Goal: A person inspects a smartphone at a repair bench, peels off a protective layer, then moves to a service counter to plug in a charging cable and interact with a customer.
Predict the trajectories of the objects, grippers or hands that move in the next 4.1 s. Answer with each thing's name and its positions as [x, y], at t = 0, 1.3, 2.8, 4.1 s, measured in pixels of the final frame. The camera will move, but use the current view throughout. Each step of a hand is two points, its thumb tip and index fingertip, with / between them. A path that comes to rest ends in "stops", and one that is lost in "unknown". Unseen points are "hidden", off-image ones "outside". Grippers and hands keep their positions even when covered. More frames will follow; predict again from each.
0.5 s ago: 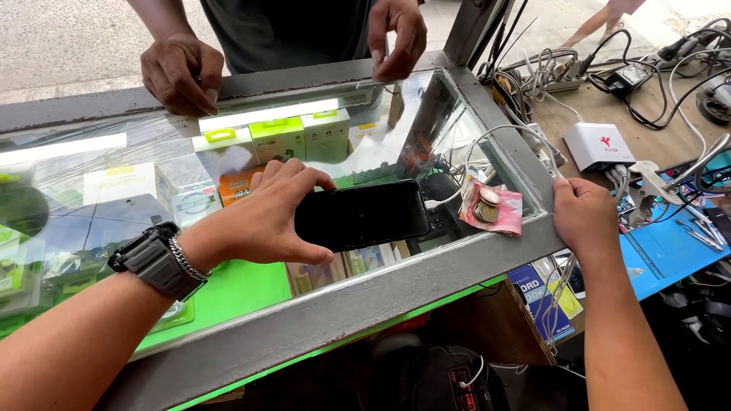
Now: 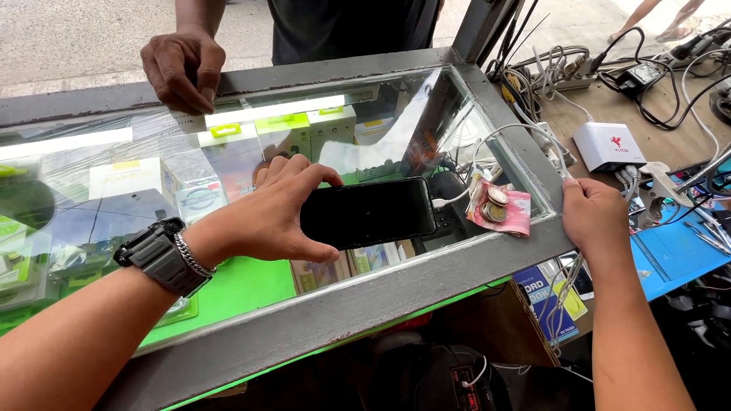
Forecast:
white charging cable: [512, 126] [512, 122] [507, 155] [507, 155]
right hand: [571, 180]/[561, 209] [572, 180]/[558, 204] [476, 235]/[478, 208] [489, 216]/[486, 202]

